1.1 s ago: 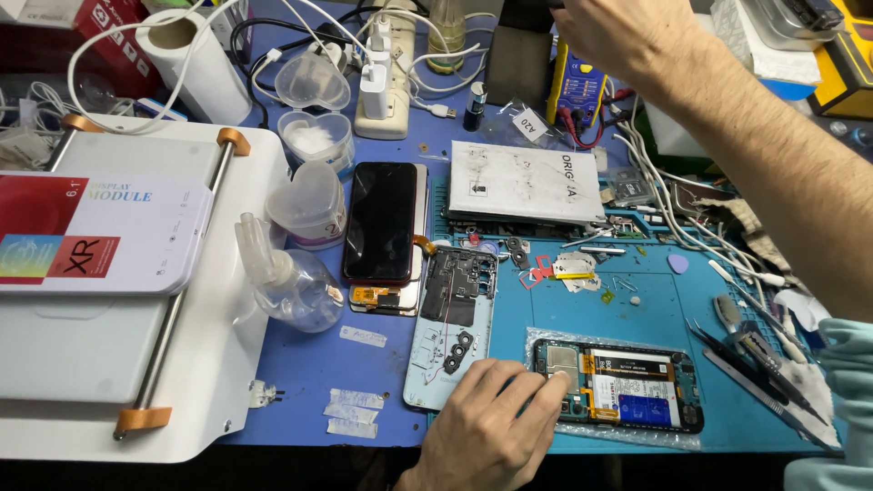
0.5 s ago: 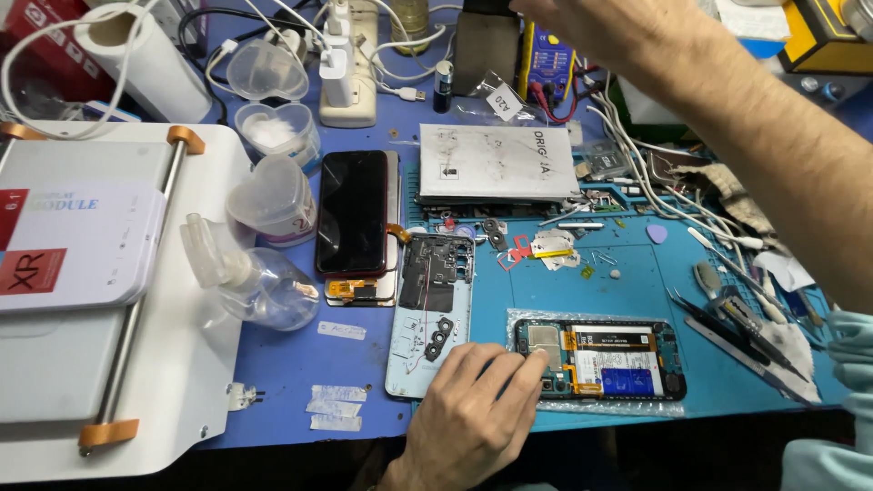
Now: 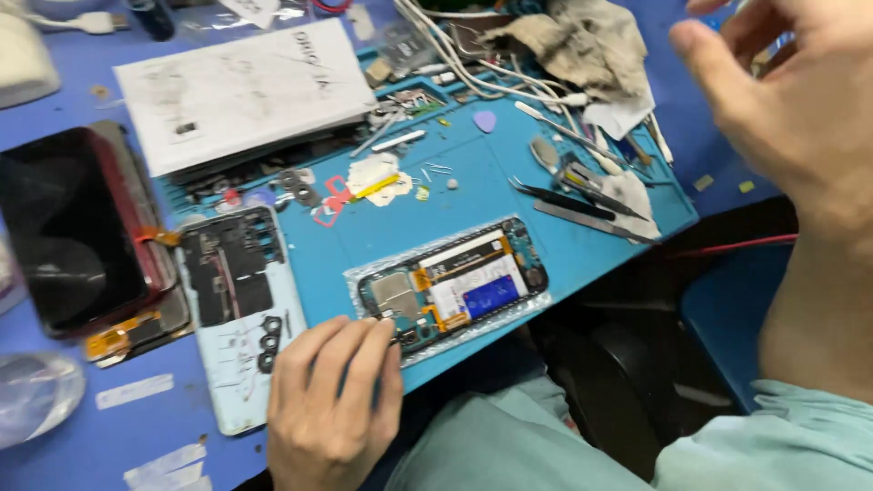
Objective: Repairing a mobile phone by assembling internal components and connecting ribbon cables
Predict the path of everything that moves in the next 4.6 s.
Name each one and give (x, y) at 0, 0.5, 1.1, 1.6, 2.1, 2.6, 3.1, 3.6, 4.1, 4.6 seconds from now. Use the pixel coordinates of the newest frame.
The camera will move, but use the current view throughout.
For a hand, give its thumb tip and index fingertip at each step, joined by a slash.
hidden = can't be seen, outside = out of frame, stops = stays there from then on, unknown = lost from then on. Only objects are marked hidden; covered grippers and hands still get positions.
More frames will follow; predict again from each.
opened phone with exposed battery: (453, 289) (453, 289) (453, 289) (453, 289) (453, 289) (464, 286) (471, 284) (472, 282) (488, 262) (461, 224)
white charging cable: (559, 128) (559, 128) (596, 150) (605, 157) (566, 170) (517, 186) (527, 180) (526, 161) (515, 171) (516, 164)
left hand: (392, 341)/(388, 322) (408, 330)/(404, 320) (408, 337)/(403, 323) (407, 339)/(403, 320) (410, 337)/(406, 320) (488, 335)/(463, 246) (514, 332)/(475, 242) (525, 304)/(503, 250) (497, 263)/(524, 227) (443, 254)/(489, 183)
right hand: (681, 13)/(707, 33) (619, 172)/(633, 154) (629, 151)/(633, 153) (626, 169)/(637, 157) unknown

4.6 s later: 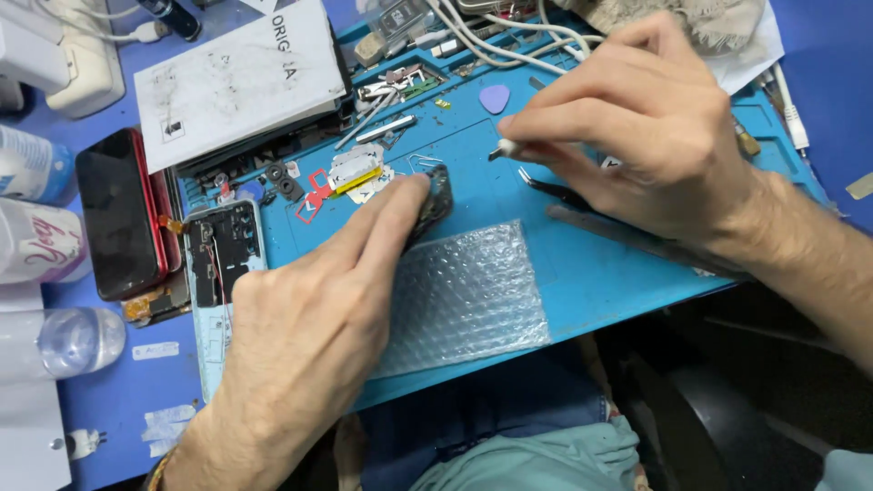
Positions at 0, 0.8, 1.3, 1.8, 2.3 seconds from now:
white charging cable: (510, 147) (490, 174) (485, 181) stops
left hand: (362, 264)/(421, 179) (426, 224)/(453, 191) (415, 229)/(454, 193) stops
right hand: (508, 141)/(515, 127) (507, 154)/(503, 163) (505, 160)/(504, 172) (508, 161)/(501, 173) (518, 161)/(500, 171)

